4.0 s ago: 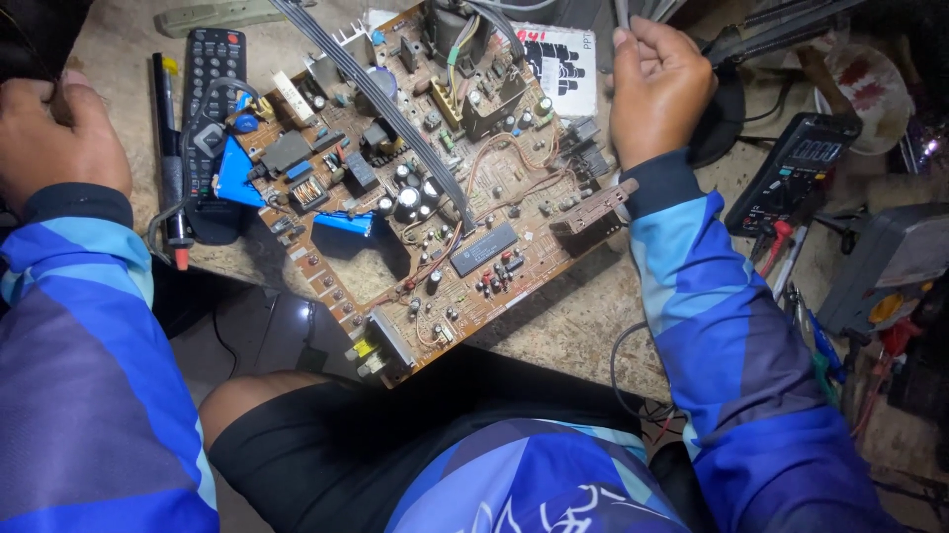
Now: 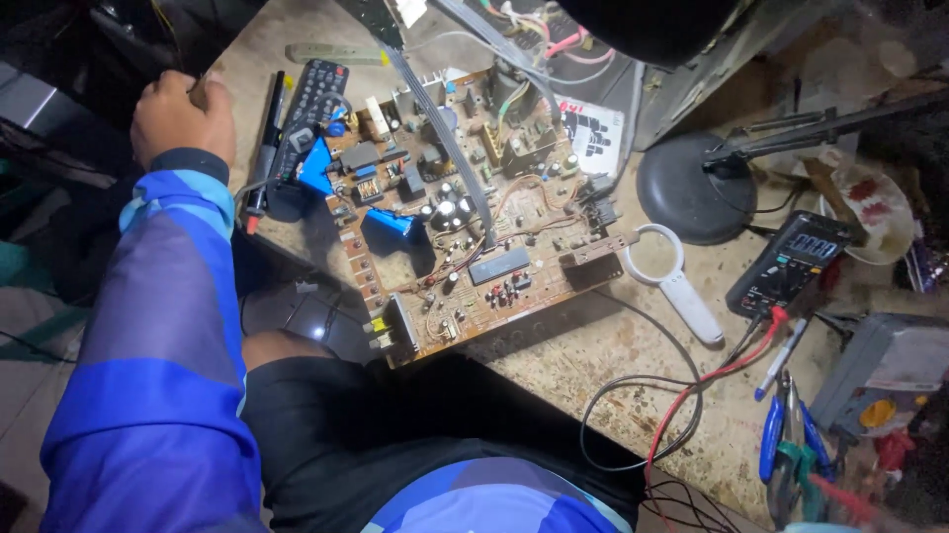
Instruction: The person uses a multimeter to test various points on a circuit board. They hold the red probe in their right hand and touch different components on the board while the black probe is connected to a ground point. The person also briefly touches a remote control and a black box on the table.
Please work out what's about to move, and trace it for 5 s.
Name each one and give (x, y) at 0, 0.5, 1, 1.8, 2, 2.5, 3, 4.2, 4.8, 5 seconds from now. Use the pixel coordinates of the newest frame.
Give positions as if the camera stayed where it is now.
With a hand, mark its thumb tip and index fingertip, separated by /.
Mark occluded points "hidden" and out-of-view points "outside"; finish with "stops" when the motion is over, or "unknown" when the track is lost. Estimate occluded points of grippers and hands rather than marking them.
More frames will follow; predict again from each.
red and grey multimeter probe: hidden hidden (793, 311) (727, 258) (762, 244) (616, 249) (602, 263) (676, 238) (665, 228) (652, 222)
left hand: (211, 83)/(194, 90) (213, 69)/(206, 79) (227, 72)/(210, 85) (217, 74)/(203, 87) stops

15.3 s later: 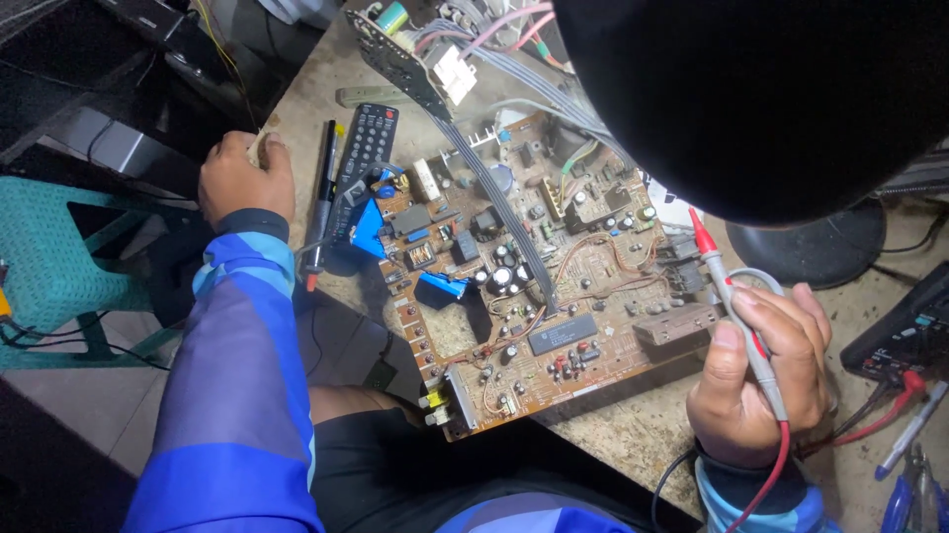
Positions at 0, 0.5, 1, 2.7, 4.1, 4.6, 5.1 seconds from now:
red and grey multimeter probe: (740, 317) (735, 299) hidden (751, 260) hidden hidden hidden
left hand: (272, 139)/(253, 140) (278, 143)/(262, 146) (279, 143)/(261, 143) (284, 143)/(264, 144) (276, 143)/(263, 146) (283, 138)/(268, 141) (278, 141)/(268, 153)
right hand: (734, 326)/(739, 304) (736, 335)/(763, 302) unknown

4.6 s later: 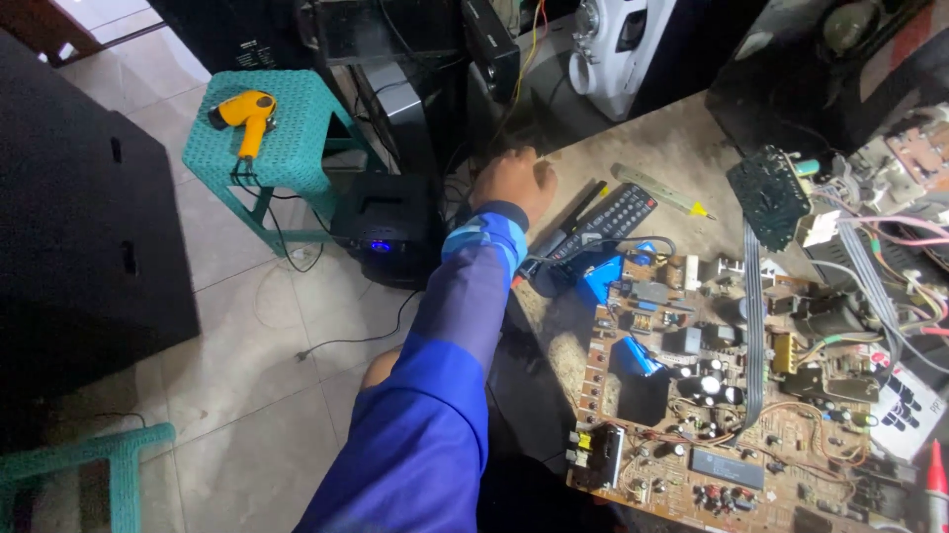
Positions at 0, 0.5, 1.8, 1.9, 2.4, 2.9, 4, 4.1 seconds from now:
large brown circuit board: (734, 392) (734, 392) (723, 400) (730, 411) (736, 414) (724, 405) (731, 402) (732, 402)
left hand: (547, 170)/(530, 164) (542, 169)/(524, 172) (541, 163)/(525, 156) (555, 158)/(539, 151) (565, 155)/(549, 146) stops

